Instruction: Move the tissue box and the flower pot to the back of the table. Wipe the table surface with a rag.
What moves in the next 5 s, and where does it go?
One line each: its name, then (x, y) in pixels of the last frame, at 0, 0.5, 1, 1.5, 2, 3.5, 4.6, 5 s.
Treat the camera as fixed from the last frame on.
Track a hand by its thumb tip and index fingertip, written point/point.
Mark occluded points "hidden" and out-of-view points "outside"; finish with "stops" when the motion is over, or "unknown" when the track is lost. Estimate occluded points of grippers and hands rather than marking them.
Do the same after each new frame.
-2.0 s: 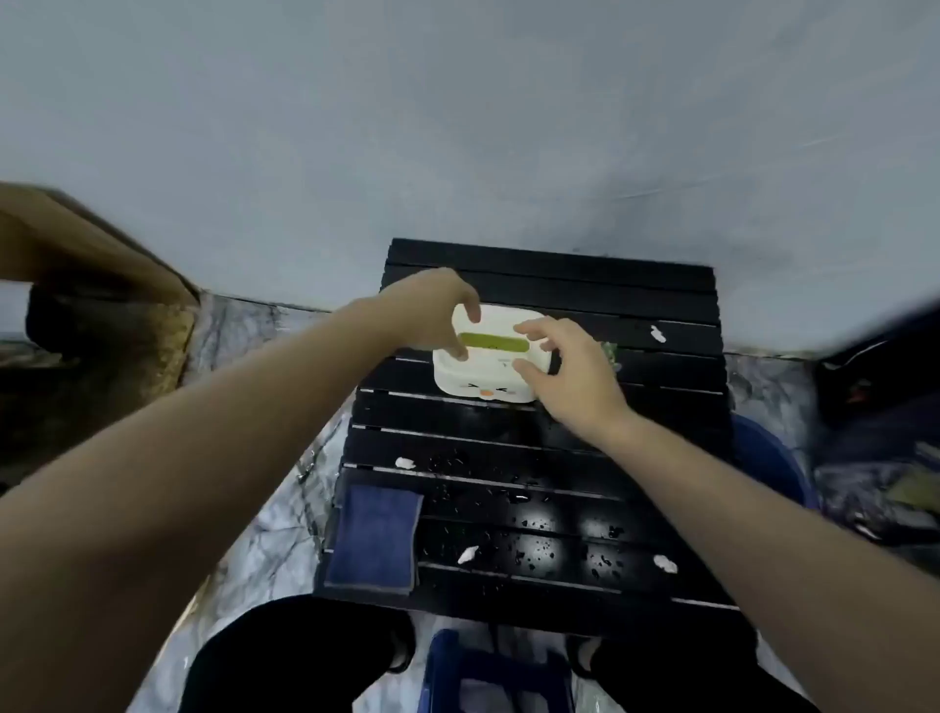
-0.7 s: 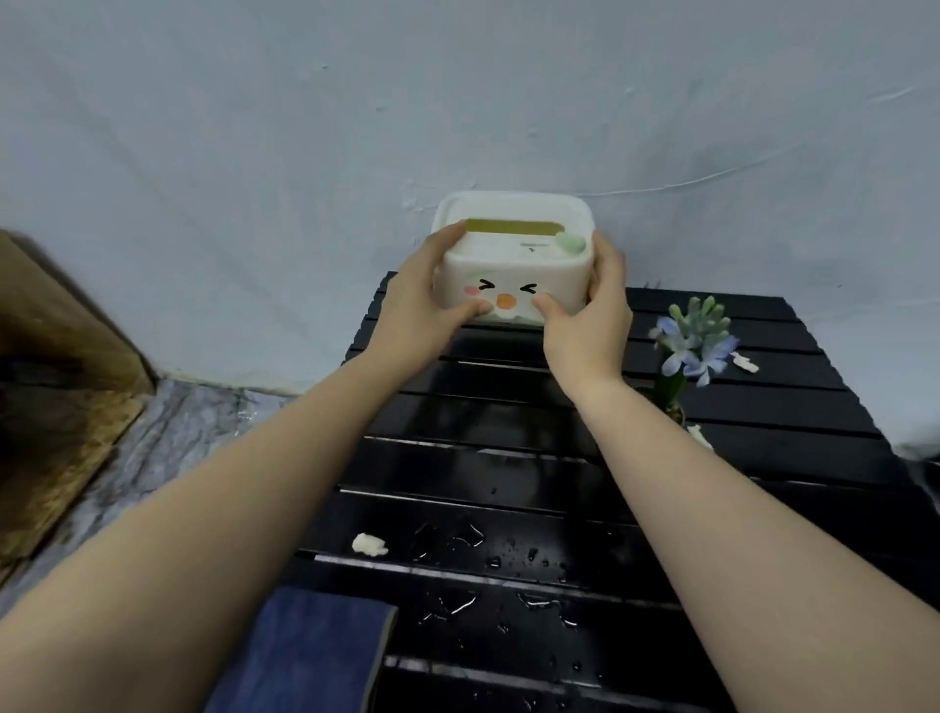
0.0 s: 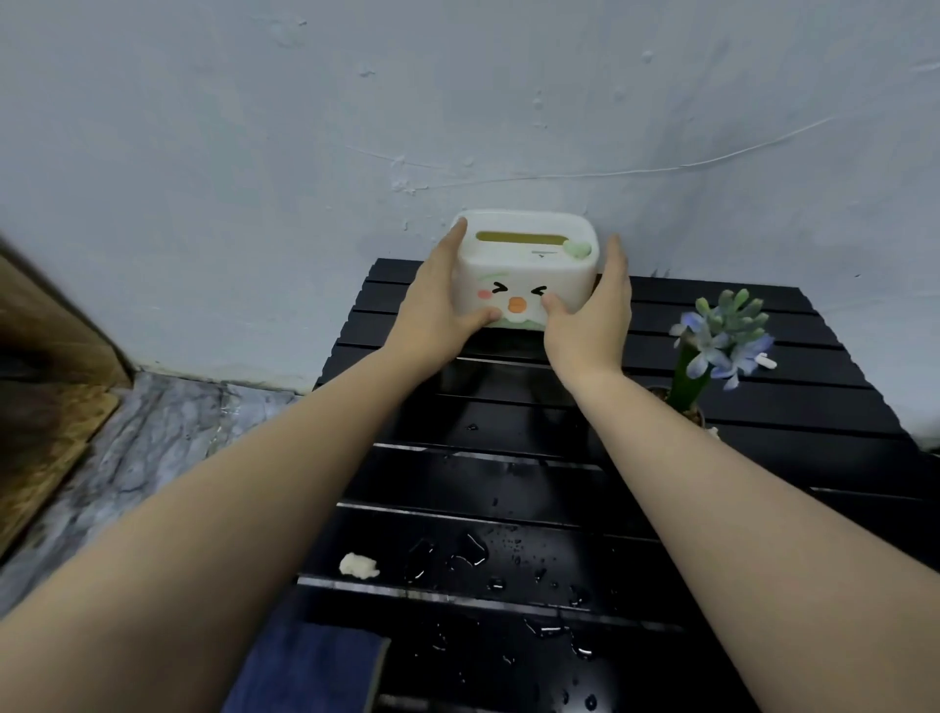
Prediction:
small gray pot with purple flower: (677, 409) (677, 409) (640, 409) (634, 299) stops
blue rag: (313, 675) (313, 675) (313, 675) (313, 675) (313, 675) (456, 574) (497, 466) (407, 486)
left hand: (498, 311)/(460, 225) (531, 351)/(531, 317) (586, 410)/(585, 369) (575, 411)/(562, 382) (575, 396)/(562, 379) (404, 593)/(453, 650) (471, 451)/(507, 443) (403, 474)/(373, 458)
right hand: (551, 298)/(612, 236) (588, 455)/(579, 415) (637, 443)/(635, 389) (618, 318)/(625, 283) (622, 353)/(624, 310) outside/(758, 658) outside/(761, 658) outside/(751, 651)

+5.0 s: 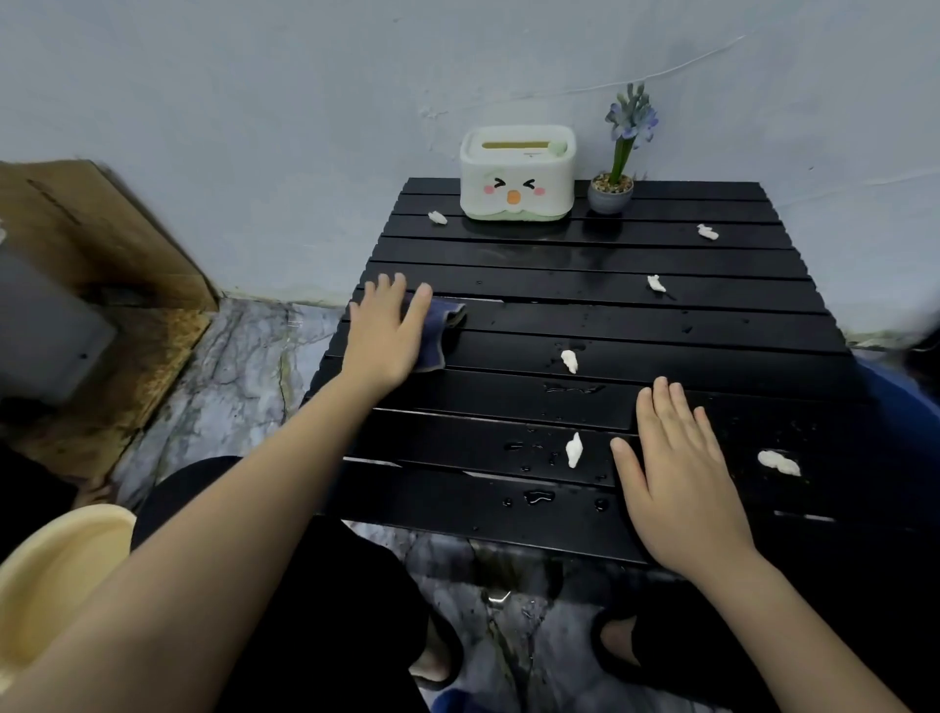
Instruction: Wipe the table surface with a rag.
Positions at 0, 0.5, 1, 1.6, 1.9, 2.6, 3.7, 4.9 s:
blue rag: (432, 331) (467, 310) (578, 278) (399, 300) (412, 299) (650, 295) (462, 408) (817, 378)
left hand: (426, 292)/(407, 299) (493, 288)/(431, 266) (591, 258)/(589, 251) (438, 281)/(396, 255) (463, 272)/(437, 256) (677, 267)/(676, 270) (517, 483)/(527, 410) outside/(911, 397)
right hand: (622, 440)/(647, 388) (619, 441)/(647, 392) (620, 440)/(646, 391) (618, 441)/(646, 389) (620, 437)/(648, 386) (619, 437)/(646, 388) (803, 555)/outside (825, 541)/outside

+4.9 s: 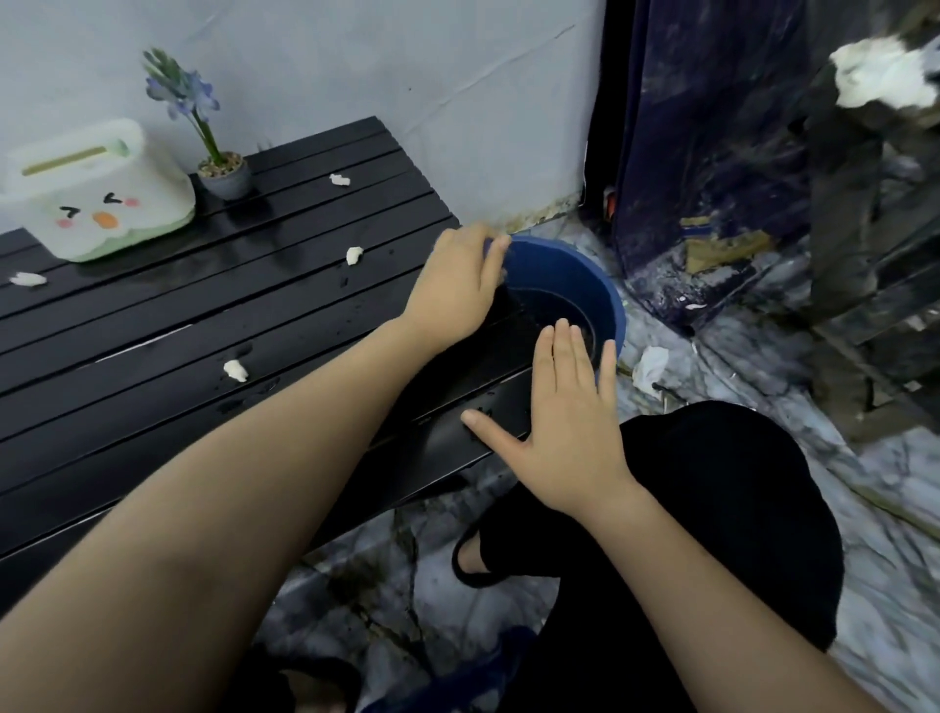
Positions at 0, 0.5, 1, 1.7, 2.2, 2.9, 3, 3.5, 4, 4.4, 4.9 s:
blue rag: (491, 266) (364, 324) (235, 384) (473, 238) (185, 318) (390, 252) (422, 236) (306, 264) (150, 509) (255, 370) (425, 261)
white paper scrap: (235, 370) (235, 370) (255, 360) hidden hidden hidden hidden hidden hidden hidden hidden
white paper scrap: (354, 254) (354, 254) (354, 254) (354, 254) (354, 254) (444, 233) hidden hidden hidden hidden hidden
left hand: (501, 236)/(499, 260) (166, 439)/(197, 414) (244, 386)/(202, 339) (476, 235)/(470, 231) (193, 310)/(156, 302) (426, 227)/(415, 217) (453, 217)/(452, 218) (308, 261)/(310, 234) (219, 489)/(166, 420) (322, 353)/(294, 305) (494, 254)/(482, 235)
right hand: (470, 409)/(550, 332) (438, 364)/(524, 293) (442, 363)/(521, 297) (446, 361)/(521, 295) (448, 360)/(521, 294) (447, 360)/(520, 297) (447, 360)/(520, 296) (449, 361)/(512, 296) (437, 401)/(523, 311) (439, 401)/(523, 314) (445, 396)/(526, 313)

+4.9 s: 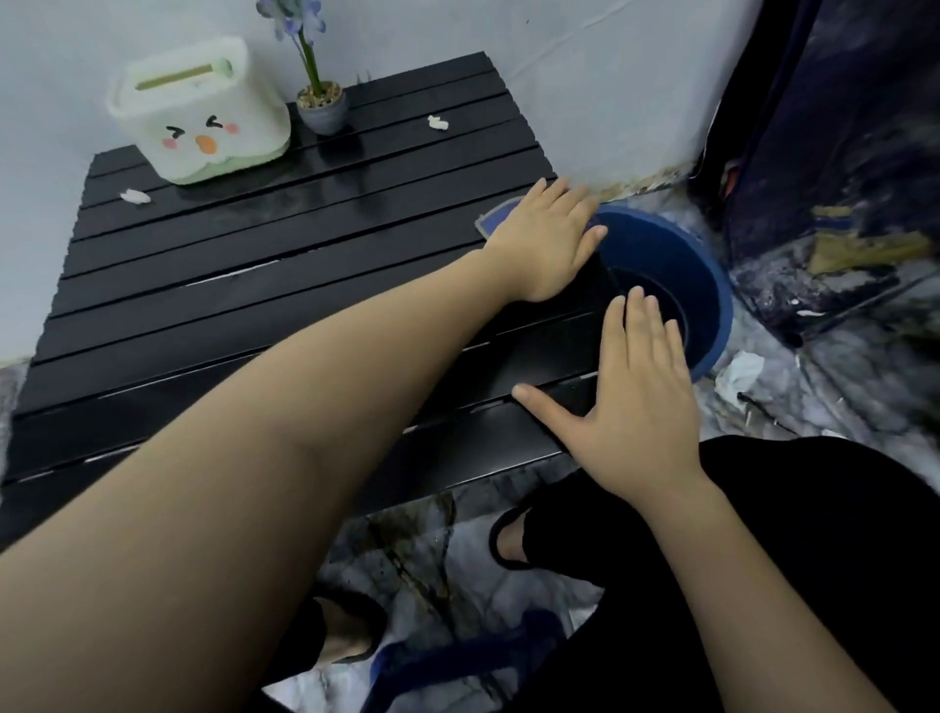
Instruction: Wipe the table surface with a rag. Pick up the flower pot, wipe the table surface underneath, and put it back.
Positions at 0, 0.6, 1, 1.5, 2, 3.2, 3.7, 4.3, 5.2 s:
small gray pot with purple flower: (323, 107) (323, 107) (323, 107) (323, 107) (323, 107) (323, 107) (323, 107) (317, 109) (453, 14)
blue rag: (517, 226) (500, 253) (394, 426) (512, 373) (594, 310) (188, 338) (245, 256) (263, 204) (420, 99)
left hand: (598, 228)/(586, 203) (491, 228)/(496, 262) (436, 444)/(424, 347) (560, 411)/(559, 323) (655, 334)/(645, 276) (237, 321)/(198, 292) (291, 237)/(273, 218) (310, 197)/(277, 168) (424, 108)/(431, 94)
right hand: (523, 383)/(627, 302) (561, 441)/(660, 315) (566, 449)/(671, 328) (567, 448)/(661, 332) (567, 447)/(658, 329) (401, 367)/(450, 275) (335, 229)/(345, 176) (316, 130)/(298, 98) (448, 36)/outside

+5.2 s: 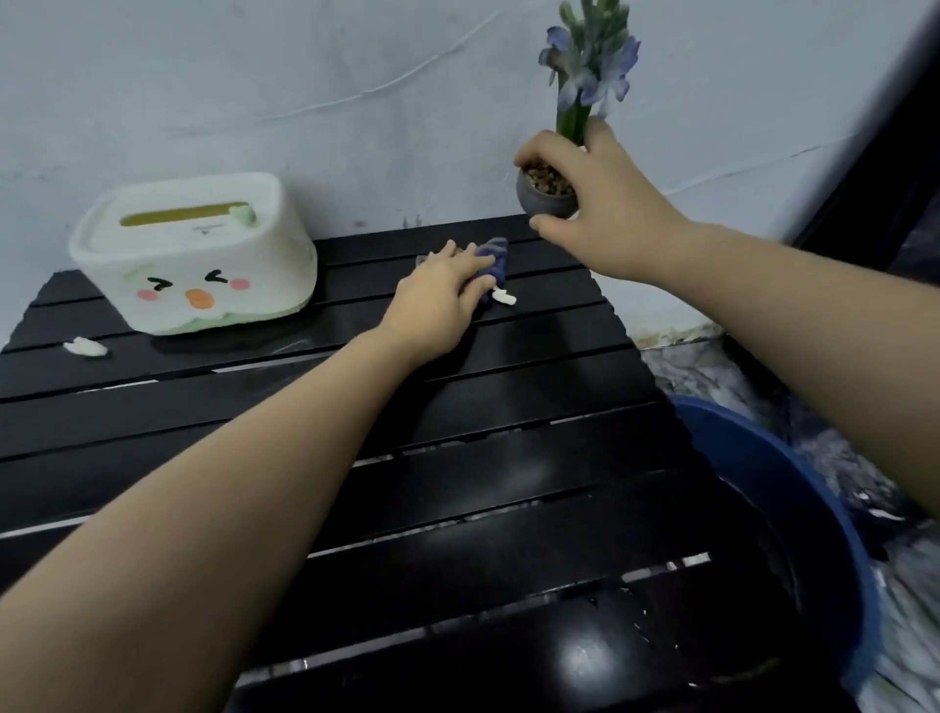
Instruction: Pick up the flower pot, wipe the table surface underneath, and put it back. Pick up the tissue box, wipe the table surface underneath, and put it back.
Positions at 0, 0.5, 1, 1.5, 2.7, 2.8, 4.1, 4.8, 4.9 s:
small gray pot with purple flower: (548, 191) (576, 177) (573, 193) (612, 198) (619, 288) (612, 282) (484, 269) stops
blue rag: (483, 265) (551, 280) (479, 240) (566, 257) (585, 447) (675, 443) (248, 448) (16, 350) (29, 355)
white paper scrap: (504, 297) (622, 415) (622, 415) (622, 415) (635, 442) hidden hidden hidden hidden
left hand: (488, 277)/(495, 258) (540, 281)/(562, 263) (485, 247)/(487, 232) (557, 264)/(571, 258) (631, 483)/(615, 408) (706, 492)/(712, 425) (229, 480)/(235, 406) (14, 372)/(16, 342) (29, 363)/(29, 335)
right hand: (541, 215)/(522, 167) (569, 208)/(552, 155) (568, 218)/(548, 170) (609, 227)/(589, 177) (609, 331)/(587, 266) (601, 324)/(579, 260) (372, 356)/(373, 286) (195, 314)/(237, 190) (198, 307)/(236, 200)

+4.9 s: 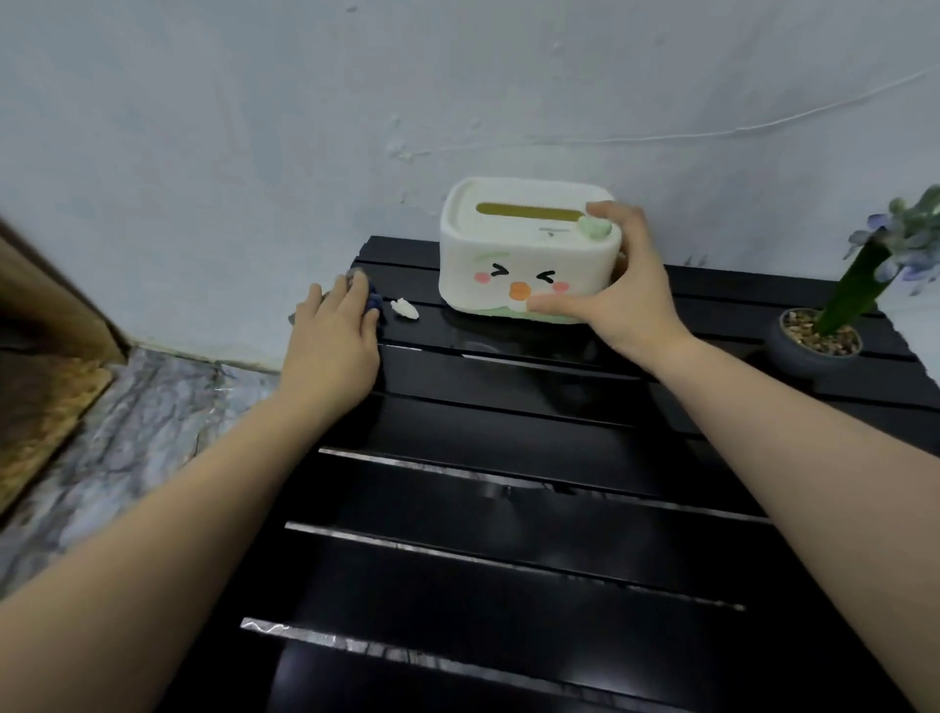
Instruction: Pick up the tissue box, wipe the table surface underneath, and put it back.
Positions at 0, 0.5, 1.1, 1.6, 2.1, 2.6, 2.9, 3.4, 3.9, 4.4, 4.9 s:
white tissue box with cartoon face: (529, 251) (552, 172) (592, 152) (633, 158) (587, 223) (549, 263) stops
blue rag: (363, 304) (559, 347) (404, 261) (616, 294) (622, 388) (413, 344) (544, 390) (646, 425) (642, 456) outside outside
white paper scrap: (404, 309) (558, 385) (588, 413) (588, 413) (588, 413) (588, 413) (588, 413) (588, 413) (588, 413) outside outside
left hand: (366, 312)/(363, 287) (556, 363)/(577, 333) (405, 267)/(413, 259) (615, 306)/(626, 278) (608, 386)/(645, 359) (404, 372)/(411, 329) (536, 415)/(552, 377) (627, 456)/(627, 398) (660, 492)/(637, 407) outside outside
right hand: (529, 304)/(585, 213) (556, 238)/(641, 135) (599, 221)/(692, 108) (636, 228)/(730, 129) (590, 276)/(662, 182) (588, 327)/(674, 238) (710, 518)/(782, 422) outside outside outside outside

